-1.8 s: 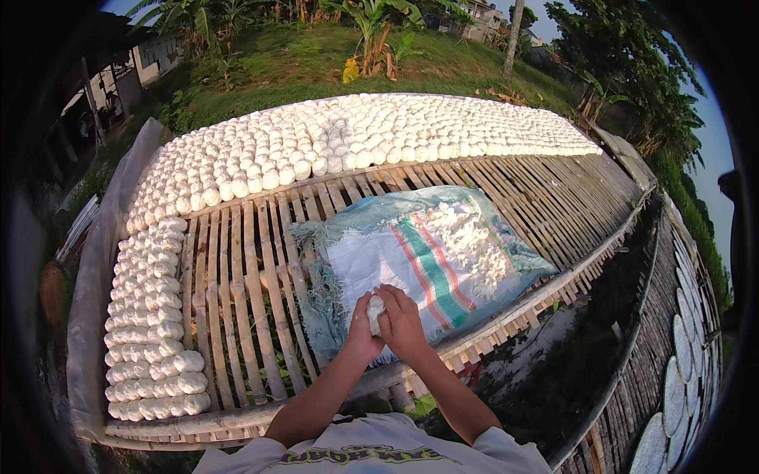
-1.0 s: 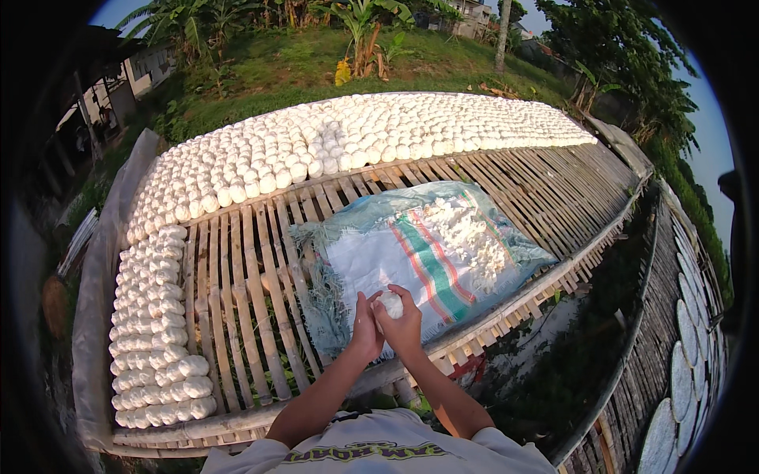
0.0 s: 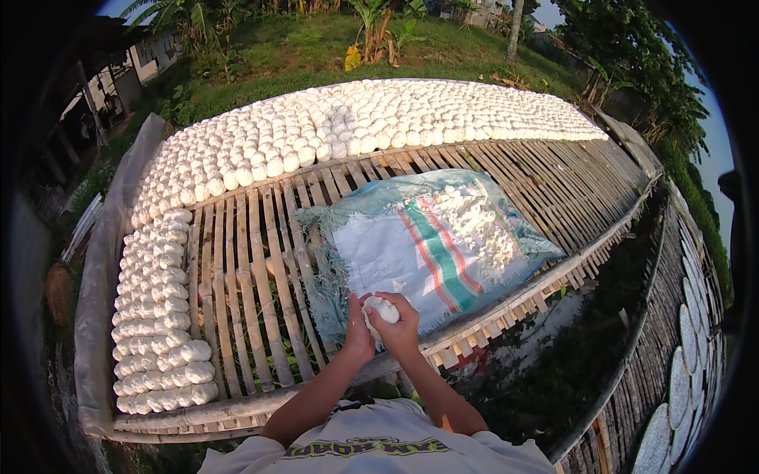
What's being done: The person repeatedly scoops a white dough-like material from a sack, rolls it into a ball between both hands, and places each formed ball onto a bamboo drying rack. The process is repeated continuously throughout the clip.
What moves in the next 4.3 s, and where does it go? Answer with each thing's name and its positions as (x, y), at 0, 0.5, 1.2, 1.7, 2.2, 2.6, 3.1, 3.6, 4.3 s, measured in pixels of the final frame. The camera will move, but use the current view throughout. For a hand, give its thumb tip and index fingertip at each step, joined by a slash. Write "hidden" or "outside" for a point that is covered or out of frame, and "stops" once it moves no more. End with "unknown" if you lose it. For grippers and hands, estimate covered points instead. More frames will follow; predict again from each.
white dough ball: (382, 313) (362, 330) (309, 380) (291, 383) (288, 397) (275, 407) (273, 398) (279, 400) (285, 393)
left hand: (353, 294)/(377, 293) (331, 313)/(360, 315) (288, 353)/(323, 354) (271, 364)/(304, 359) (273, 367)/(301, 364) (274, 372)/(295, 366) (265, 370)/(291, 362) (267, 365)/(301, 361) (269, 367)/(298, 362)
right hand: (364, 316)/(375, 292) (345, 335)/(357, 310) (297, 382)/(306, 352) (279, 392)/(290, 360) (275, 391)/(274, 377) (269, 404)/(262, 390) (269, 403)/(272, 374) (276, 407)/(284, 375) (271, 402)/(276, 374)

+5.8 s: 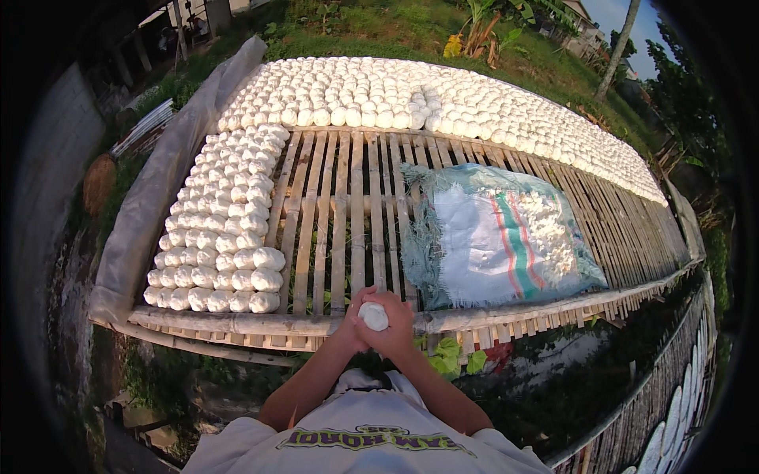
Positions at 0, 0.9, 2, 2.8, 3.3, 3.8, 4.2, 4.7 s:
white dough ball: (374, 316) (337, 250) (267, 238) stops
left hand: (364, 289)/(389, 294) (334, 298)/(328, 296) (324, 307)/(320, 308) (468, 341)/(472, 328) (463, 339)/(468, 326) (468, 334)/(473, 321) (470, 333)/(473, 320) (474, 333)/(478, 319)
right hand: (356, 322)/(366, 294) (334, 257)/(344, 243) (302, 241)/(304, 235) (559, 263)/(567, 265) (549, 252)/(564, 259) (540, 251)/(553, 248) (531, 260)/(540, 255) (573, 249)/(572, 256)

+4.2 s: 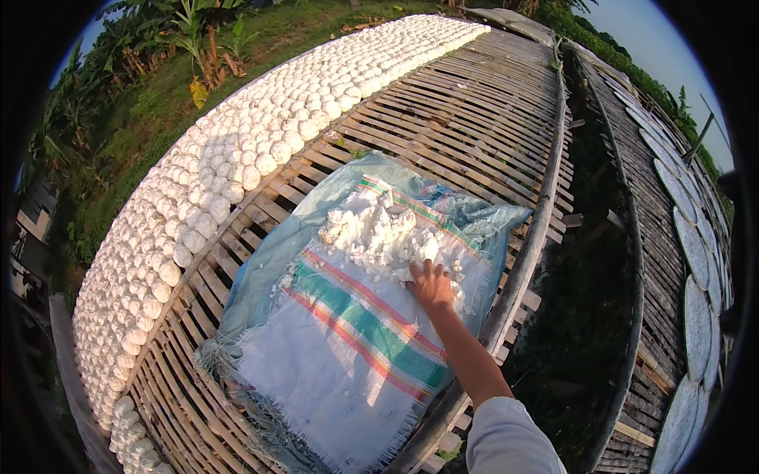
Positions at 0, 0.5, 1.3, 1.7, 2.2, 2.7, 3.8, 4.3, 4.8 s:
white dough ball: hidden (457, 231) (328, 472) outside outside outside outside outside outside
left hand: outside/(398, 472) outside/(400, 471) (294, 456)/(330, 444) outside outside outside outside outside outside
right hand: (409, 285)/(414, 266) (447, 231)/(452, 230) outside/(308, 469) outside outside outside outside outside outside

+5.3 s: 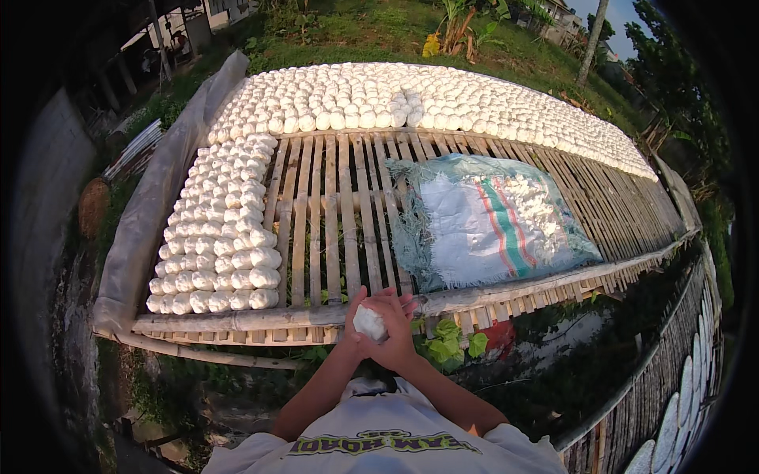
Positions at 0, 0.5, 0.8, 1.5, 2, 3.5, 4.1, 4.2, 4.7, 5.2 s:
white dough ball: (370, 322) (375, 334) (375, 329) (379, 317) (392, 319) (258, 220) (265, 227) stops
left hand: (363, 286)/(394, 290) (367, 299)/(394, 298) (361, 303)/(383, 293) (364, 302)/(383, 298) (377, 300)/(397, 299) (331, 308)/(322, 308) (323, 307)/(318, 307) (321, 307)/(316, 306) (356, 286)/(353, 285) (434, 317)/(433, 303)
right hand: (363, 322)/(373, 300) (363, 336)/(363, 315) (362, 331)/(366, 302) (363, 323)/(377, 299) (375, 321)/(386, 299) (260, 227)/(263, 217) (321, 223)/(318, 232) (349, 231)/(342, 243) (514, 251)/(514, 251) (537, 247)/(543, 250)

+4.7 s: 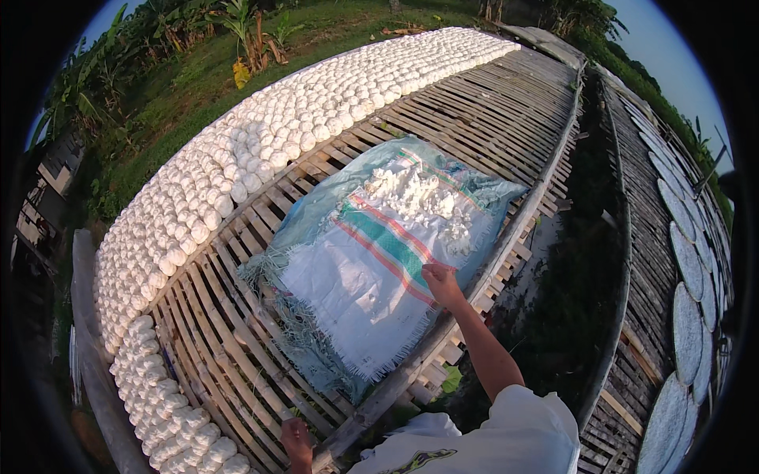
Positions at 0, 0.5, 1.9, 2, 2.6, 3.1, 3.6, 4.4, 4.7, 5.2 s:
white dough lump: hidden hidden hidden hidden hidden hidden (470, 205) (375, 277) (368, 297) (368, 330)
left hand: (302, 423)/(300, 422) (386, 407)/(376, 393) (385, 403)/(377, 396) (386, 402)/(378, 395) (382, 402)/(376, 395) (381, 405)/(373, 396) (386, 405)/(375, 397) (383, 397)/(373, 392) (343, 334)/(360, 331) (346, 317)/(363, 311)
right hand: (422, 272)/(423, 267) (446, 232)/(455, 228) (442, 269)/(434, 246) (440, 271)/(434, 247) (469, 216)/(468, 215) (445, 229)/(451, 219) (471, 195)/(466, 195) (364, 278)/(360, 277) (362, 298)/(358, 291) (457, 268)/(457, 262)

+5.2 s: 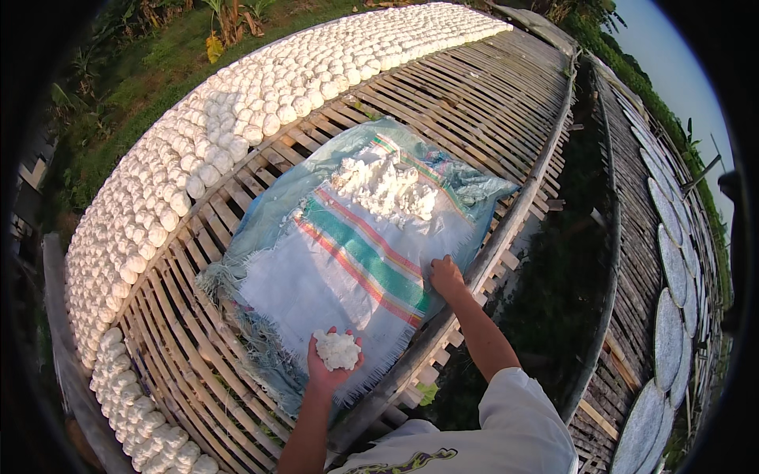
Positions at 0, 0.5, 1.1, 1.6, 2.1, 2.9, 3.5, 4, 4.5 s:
white dough lump: (337, 350) (337, 344) (333, 334) (323, 345) (320, 354) (325, 381) (312, 393) (311, 423) (309, 470)
left hand: (312, 335)/(331, 329) (311, 331)/(332, 323) (311, 316)/(329, 316) (300, 331)/(317, 328) (294, 341)/(311, 336) (303, 364)/(316, 353) (283, 383)/(319, 362) (268, 412)/(305, 391) (283, 454)/(302, 442)
right hand: (435, 273)/(436, 265) (443, 249)/(443, 245) (362, 279)/(357, 271) (411, 222)/(413, 209) (418, 219)/(419, 211) (323, 379)/(312, 360) (300, 405)/(292, 380) (292, 432)/(287, 412) outside/(288, 472)

